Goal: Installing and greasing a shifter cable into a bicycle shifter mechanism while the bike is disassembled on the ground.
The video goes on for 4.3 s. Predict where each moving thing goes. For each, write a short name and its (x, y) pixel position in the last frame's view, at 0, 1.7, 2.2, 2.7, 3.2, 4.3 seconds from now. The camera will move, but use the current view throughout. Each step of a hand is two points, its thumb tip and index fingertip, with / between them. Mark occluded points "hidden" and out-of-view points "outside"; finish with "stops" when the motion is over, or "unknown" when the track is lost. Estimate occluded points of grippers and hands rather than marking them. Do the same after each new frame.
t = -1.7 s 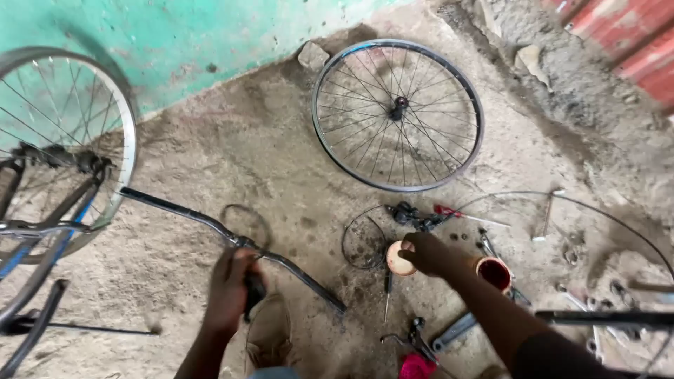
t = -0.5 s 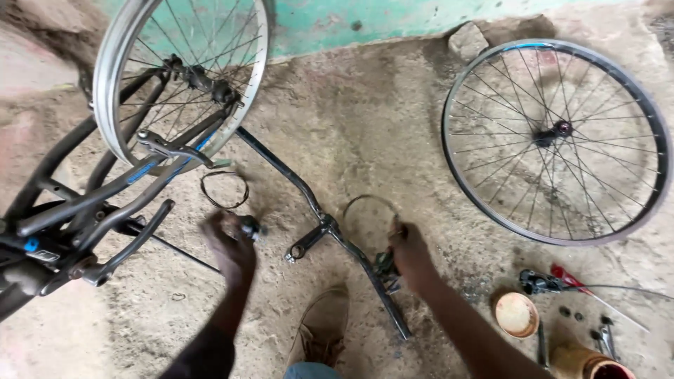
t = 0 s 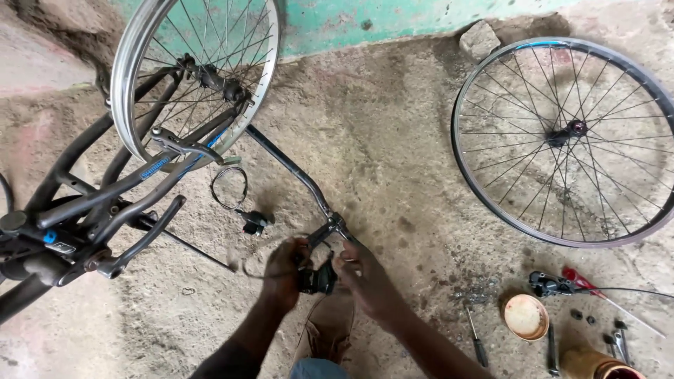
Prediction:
black gear shifter with coiled cable: (317, 278) (424, 341) hidden hidden outside hidden
left hand: (291, 240)/(307, 244) (410, 332)/(431, 296) unknown
right hand: (338, 262)/(343, 242) outside unknown

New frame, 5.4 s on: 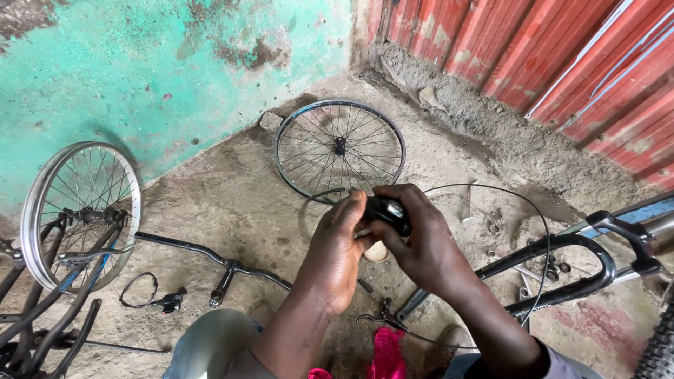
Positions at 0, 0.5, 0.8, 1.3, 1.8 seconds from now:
black gear shifter with coiled cable: (386, 215) (391, 223) (393, 220) (419, 192) (388, 177)
left hand: (357, 199)/(378, 205) (400, 229)/(374, 215) (402, 228)/(373, 212) (412, 179)/(404, 181) (377, 146)/(383, 155)
right hand: (376, 231)/(378, 194) (375, 230)/(373, 210) (375, 230)/(373, 210) (400, 188)/(406, 173) (384, 167)/(387, 159)

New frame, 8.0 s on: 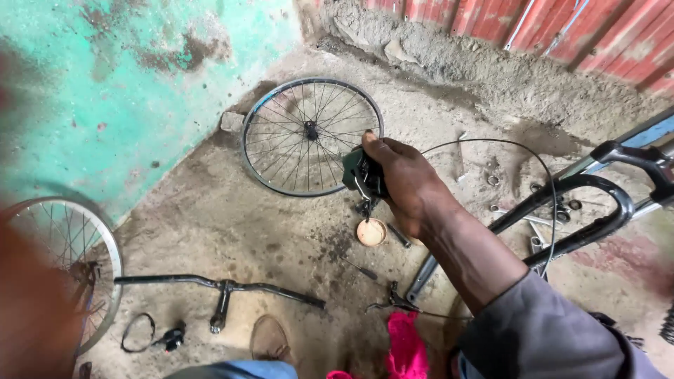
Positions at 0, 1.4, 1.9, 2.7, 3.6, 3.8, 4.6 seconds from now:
black gear shifter with coiled cable: (364, 174) (310, 190) (293, 177) (294, 168) (301, 160) (305, 155) (296, 156)
left hand: (94, 36)/(109, 30) (287, 168)/(313, 155) (269, 160)/(285, 149) (258, 159)/(282, 146) (281, 154)/(283, 134) (293, 159)/(286, 134) (274, 149)/(293, 155)
right hand: (367, 132)/(358, 148) (322, 173)/(323, 177) (313, 198)/(324, 169) (309, 213)/(321, 187) (306, 198)/(316, 204) (314, 192)/(327, 204) (302, 211)/(319, 136)

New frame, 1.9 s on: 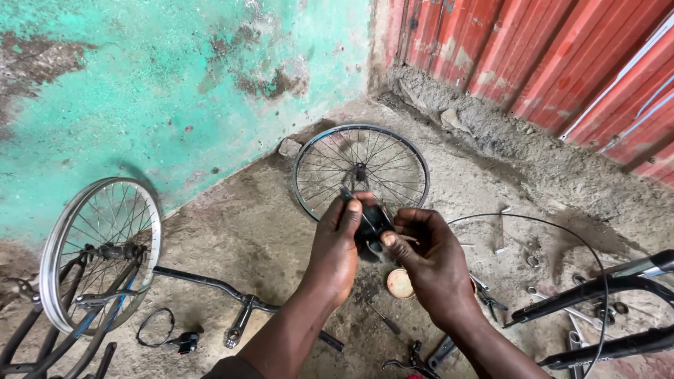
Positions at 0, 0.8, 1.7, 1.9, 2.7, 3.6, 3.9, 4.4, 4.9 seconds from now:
black gear shifter with coiled cable: (372, 223) (375, 216) (383, 209) (387, 206) (379, 205) (390, 208) (402, 212) stops
left hand: (358, 204)/(371, 196) (351, 202)/(370, 193) (369, 201)/(370, 182) (377, 207)/(373, 184) (363, 195)/(375, 203) (376, 203)/(369, 205) (388, 208)/(374, 200) (385, 208)/(374, 200) (381, 206)/(372, 201)
right hand: (387, 246)/(399, 221) (378, 258)/(394, 237) (380, 244)/(386, 252) (387, 241)/(395, 254) (380, 256)/(403, 192) (381, 254)/(398, 193) (396, 232)/(399, 200) stops

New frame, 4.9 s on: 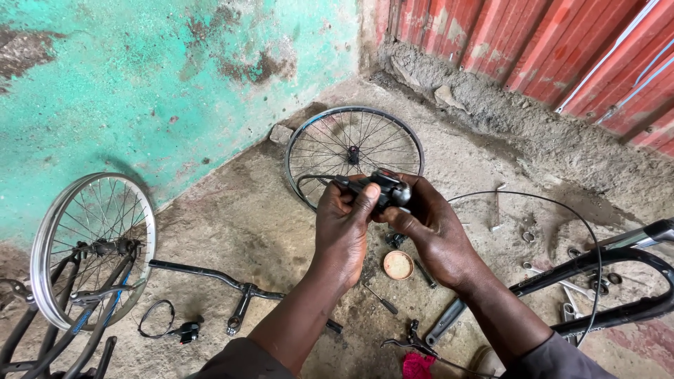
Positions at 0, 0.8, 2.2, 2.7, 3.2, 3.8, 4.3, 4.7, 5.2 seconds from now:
black gear shifter with coiled cable: (389, 193) (371, 187) (379, 192) (375, 189) (368, 190) (364, 173) (353, 189) (334, 177) (325, 207)
black-handled screwdriver: (385, 303) (385, 303) (385, 303) (385, 303) (385, 303) (418, 252) (464, 182) (438, 204) (406, 219)
left hand: (372, 187)/(363, 182) (349, 182)/(355, 189) (366, 184)/(360, 188) (359, 182)/(359, 190) (354, 187)/(350, 200) (342, 160)/(360, 160) (312, 151)/(361, 145) (308, 167)/(317, 153) (300, 181)/(323, 177)
right hand: (389, 215)/(387, 183) (384, 221)/(388, 183) (377, 236)/(381, 186) (383, 233)/(378, 187) (387, 271)/(390, 262) (384, 314)/(390, 313) (461, 183)/(461, 180) (436, 203)/(431, 194) (394, 230)/(397, 213)

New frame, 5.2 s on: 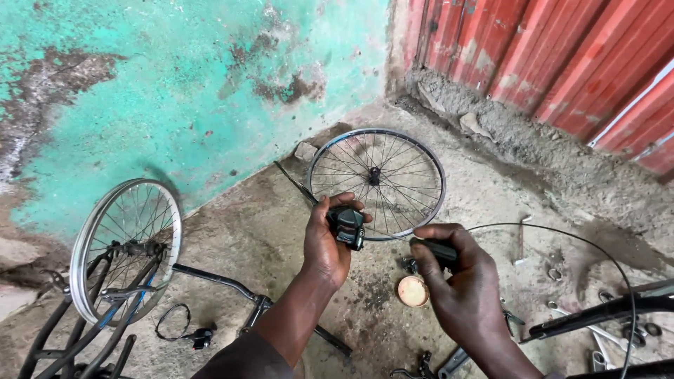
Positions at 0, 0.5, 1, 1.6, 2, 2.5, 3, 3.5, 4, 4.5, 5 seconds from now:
black gear shifter with coiled cable: (347, 226) (376, 228) (398, 255) (417, 246) (409, 245) (402, 243) (392, 246) (379, 239) (382, 236) (383, 237) (374, 236)
black-handled screwdriver: (428, 247) (451, 240) (431, 250) (441, 253) (448, 255) (459, 258) (452, 260) (441, 258) (431, 255) (422, 254) (413, 252)
left hand: (324, 199)/(347, 197) (360, 219)/(374, 201) (380, 215)/(401, 239) (392, 230)/(419, 216) (368, 215)/(408, 216) (354, 213)/(406, 213) (347, 210)/(397, 217) (348, 202)/(381, 206) (359, 201)/(379, 211) (354, 206)/(368, 222) (340, 203)/(375, 206)
right hand: (414, 256)/(419, 239) (441, 237)/(435, 239) (414, 256)/(403, 255) (444, 238)/(421, 228) (435, 247)/(420, 229) (412, 259)/(414, 225) (408, 258)/(409, 245) (404, 242)/(394, 260) (406, 238)/(397, 228) (403, 241)/(407, 220) (398, 241)/(397, 225)

